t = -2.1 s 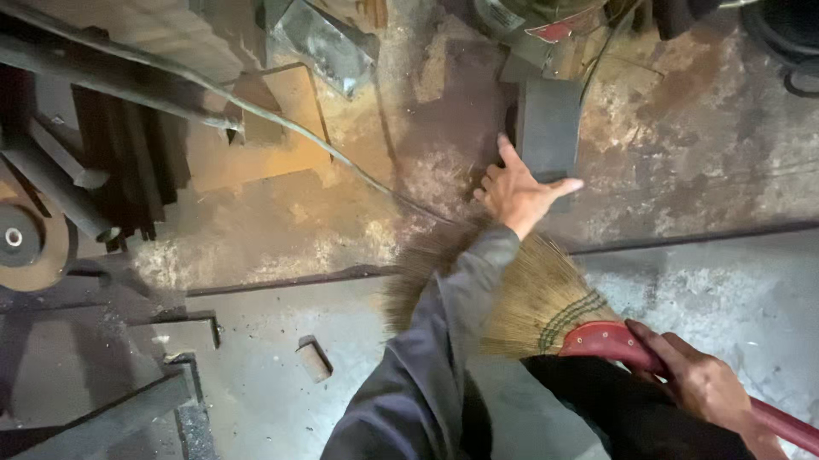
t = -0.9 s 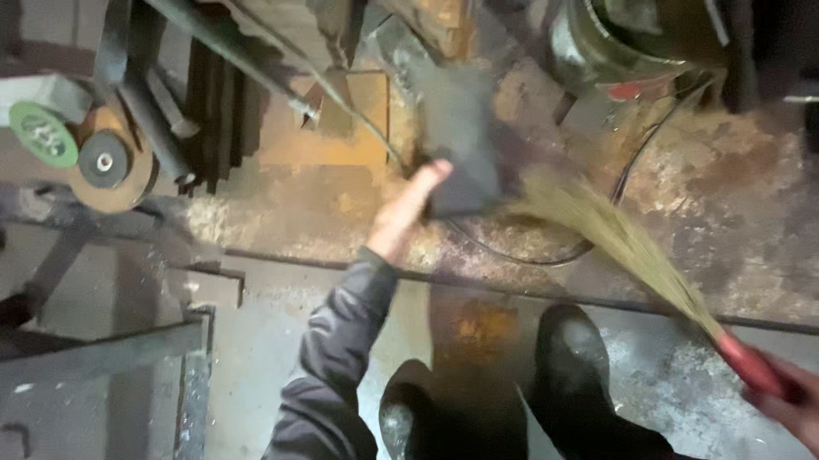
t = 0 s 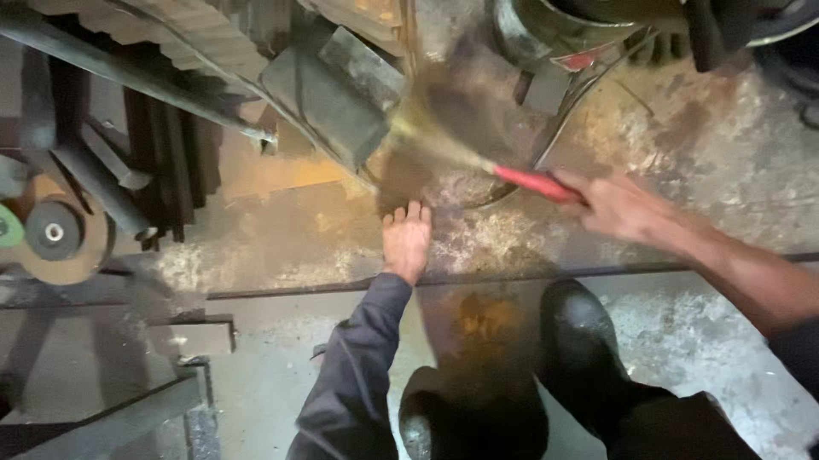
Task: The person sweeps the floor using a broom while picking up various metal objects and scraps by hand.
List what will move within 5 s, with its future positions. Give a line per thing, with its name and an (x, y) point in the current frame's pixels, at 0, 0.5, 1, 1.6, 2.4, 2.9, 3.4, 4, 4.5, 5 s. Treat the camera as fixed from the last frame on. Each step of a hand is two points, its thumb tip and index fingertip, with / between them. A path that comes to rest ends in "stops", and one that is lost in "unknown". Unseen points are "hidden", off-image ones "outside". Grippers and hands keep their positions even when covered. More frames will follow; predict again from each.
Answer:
straw broom with red handle: (496, 170) (517, 183) (576, 157) (584, 188) (726, 194) (654, 315) (539, 248) (439, 295) (417, 249) (362, 269)
long gray power cable: (409, 207) (443, 292) (460, 284) (462, 280) (443, 215) (447, 140) (256, 351) stops
left hand: (423, 224)/(423, 211) (479, 301)/(477, 289) (488, 298)/(492, 290) (492, 285)/(496, 268) (471, 217)/(464, 212) (440, 134)/(444, 118) unknown
right hand: (595, 202)/(587, 174) (620, 224)/(626, 207) (642, 217)/(652, 196) (654, 218)/(663, 197) (779, 282)/(806, 230) (723, 376)/(719, 335) (610, 301)/(620, 268) (530, 301)/(544, 268) (503, 227)/(510, 186) (449, 236)/(444, 200)

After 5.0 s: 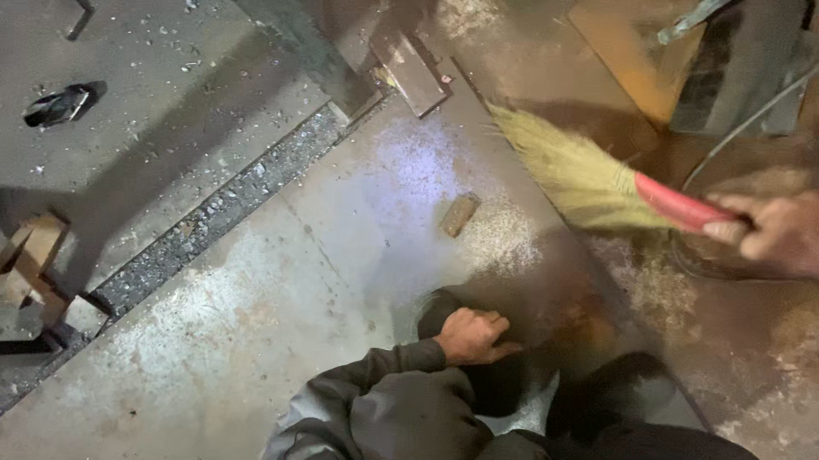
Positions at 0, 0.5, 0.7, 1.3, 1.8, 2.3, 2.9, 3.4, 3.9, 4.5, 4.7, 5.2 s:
straw broom with red handle: (640, 189) (631, 71) (629, 126) (568, 161) stops
long thin metal strip with bent wire: hidden hidden hidden hidden hidden outside (468, 149) (430, 234) (432, 221) (402, 206) (407, 207) (400, 207)
left hand: (515, 352)/(495, 334) (525, 346)/(505, 330) (525, 343)/(504, 328) (507, 320)/(501, 299) (471, 291)/(458, 281) (461, 284)/(449, 277) (425, 204)/(431, 213) (406, 310)/(411, 329) (400, 266)/(414, 305) (342, 257)/(361, 284) (349, 276)/(352, 298) (361, 259)/(368, 280)
right hand: (667, 235)/(673, 207) (680, 130)/(693, 104) (655, 168)/(675, 141) (554, 155)/(575, 124) (445, 161)/(451, 145) outside (453, 250)/(455, 254) (456, 227)/(452, 219) (459, 206)/(458, 201) (399, 169)/(397, 174) (394, 172)/(396, 180) (393, 177)/(399, 189)

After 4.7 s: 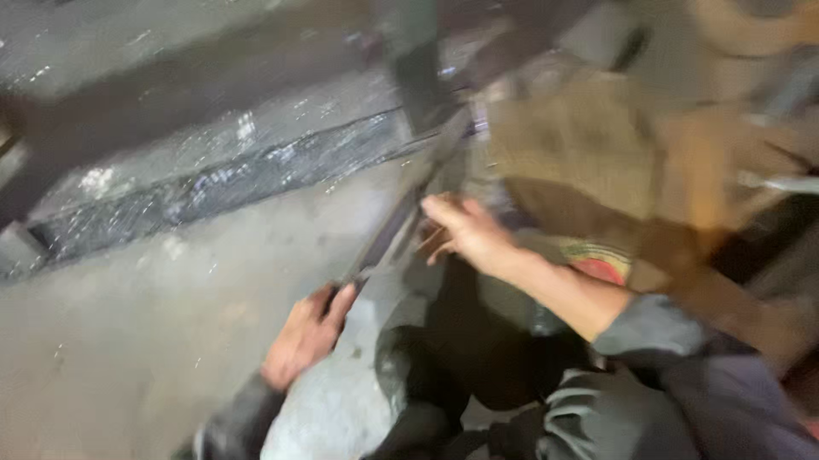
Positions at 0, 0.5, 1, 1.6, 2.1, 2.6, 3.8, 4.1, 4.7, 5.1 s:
long thin metal strip with bent wire: (407, 211) (404, 206) (357, 225) (279, 235) stops
short dark steel chisel: hidden hidden hidden (452, 193) (440, 160) (413, 146) (414, 127) (416, 116) (403, 111) (401, 127)
left hand: (342, 296)/(333, 313) (358, 279)/(354, 296) (305, 319)/(301, 340) (424, 234)/(428, 246) (433, 188)/(417, 195) (427, 143)/(409, 161) (423, 119)/(404, 126) (427, 108)/(400, 119) (415, 113)/(399, 119) (412, 123)/(399, 143)
right hand: (430, 209)/(425, 213) (432, 224)/(428, 230) outside (458, 216)/(468, 205) (446, 232)/(440, 224) (469, 212)/(462, 210) (478, 201)/(473, 211) (470, 202)/(465, 209) (470, 216)/(467, 225) (474, 239)/(468, 244)

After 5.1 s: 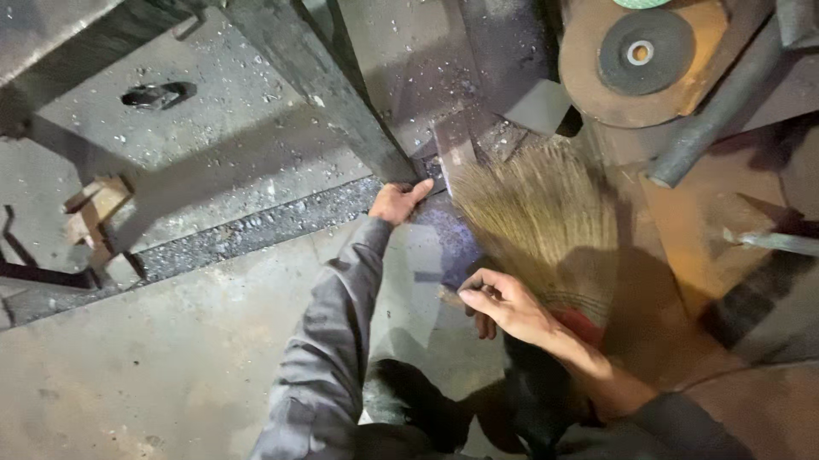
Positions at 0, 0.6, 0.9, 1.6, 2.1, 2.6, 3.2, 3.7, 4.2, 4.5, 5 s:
straw broom with red handle: (576, 317) (576, 317) (576, 317) (576, 317) (576, 317) (576, 317) (559, 304) (573, 303) (577, 323) (553, 312) (581, 327)
small rectangular steel channel: (457, 147) (540, 152) (537, 115) (524, 112) (456, 180) (699, 266) (693, 188) stops
short dark steel chisel: (422, 185) (436, 171) (389, 278) (391, 308) (387, 296) (424, 287) (610, 238) (650, 181) stops
small flat gray metal plate: (535, 106) (535, 106) (535, 106) (535, 106) (535, 106) (535, 106) (535, 106) (535, 106) (511, 48) (455, 96) (478, 127)
left hand: (429, 183)/(421, 198) (447, 183)/(416, 182) (393, 284)/(370, 286) (376, 330)/(370, 307) (369, 318)/(366, 297) (416, 313)/(409, 299) (604, 268)/(593, 234) (479, 78)/(499, 49) (484, 106)/(496, 40) (465, 120)/(447, 107) (506, 126)/(486, 117)
right hand: (464, 294)/(462, 297) (496, 273)/(493, 256) (527, 188)/(550, 162) (515, 139)/(554, 115) (473, 196)/(488, 187) (696, 265)/(719, 262) (562, 354)/(590, 319) (583, 376)/(604, 359) (581, 387)/(603, 371) (570, 380)/(594, 368) (587, 389)/(609, 374)

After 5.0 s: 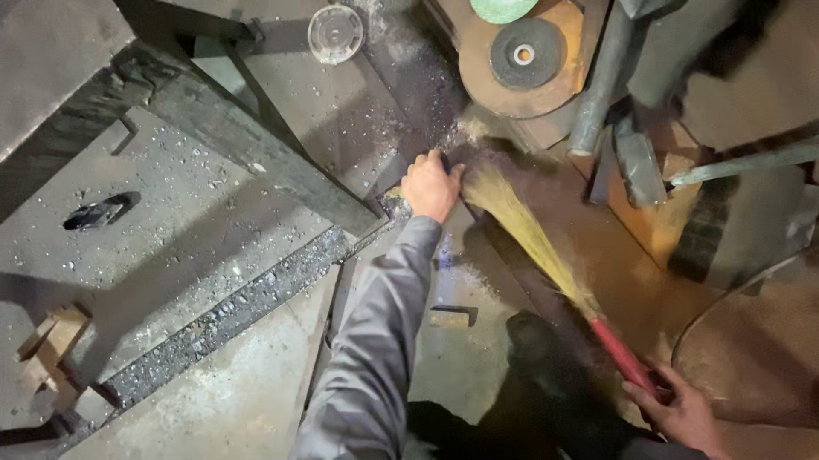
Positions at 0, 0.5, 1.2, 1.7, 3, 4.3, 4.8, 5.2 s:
straw broom with red handle: (596, 322) (598, 313) (497, 198) (491, 140) (432, 148) (396, 202) (438, 126) (438, 99)
left hand: (466, 160)/(446, 157) (439, 174)/(434, 170) (344, 327)/(337, 313) (363, 343)/(362, 333) (360, 346)/(365, 341) (377, 339)/(380, 333) (371, 340)/(374, 334) (368, 343)/(372, 339)
right hand: (626, 385)/(642, 364) (622, 360)/(631, 336) (544, 262)/(559, 237) (502, 214)/(521, 185) (463, 196)/(472, 170) (440, 258)/(441, 244) (466, 188)/(479, 159) (461, 164)/(476, 136)

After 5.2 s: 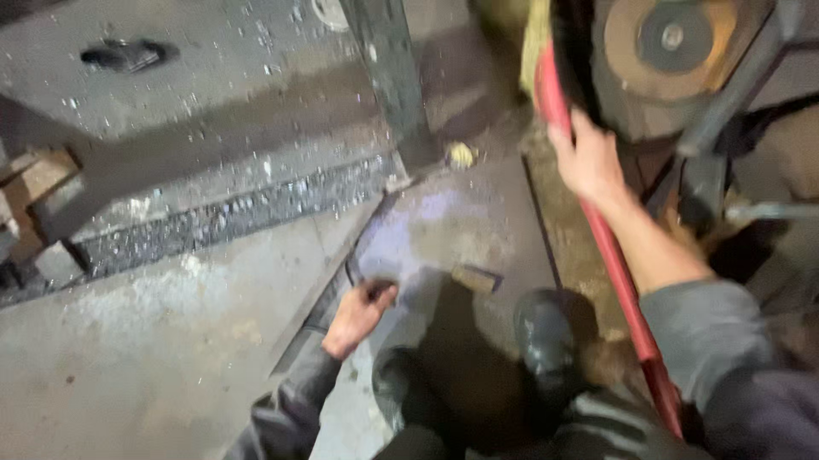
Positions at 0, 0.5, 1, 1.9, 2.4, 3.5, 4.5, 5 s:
straw broom with red handle: (548, 64) (517, 25) (477, 20) (626, 91) (538, 82) (515, 159) (535, 174) (535, 174)
thick gray metal rod: (729, 96) (729, 96) (729, 96) (729, 96) (729, 96) (729, 96) outside outside
left hand: (390, 290)/(390, 288) (391, 294)/(392, 291) (404, 304)/(405, 304) (520, 239)/(517, 238) (453, 259)/(455, 258) (459, 274)/(458, 273) (494, 256)/(492, 256) (487, 264)/(484, 264)
right hand: (556, 133)/(574, 112) (537, 96)/(557, 63) (534, 150)/(547, 110) (642, 259)/(663, 211) (597, 225)/(599, 195) (554, 266)/(564, 228) outside (754, 200)/(790, 185)

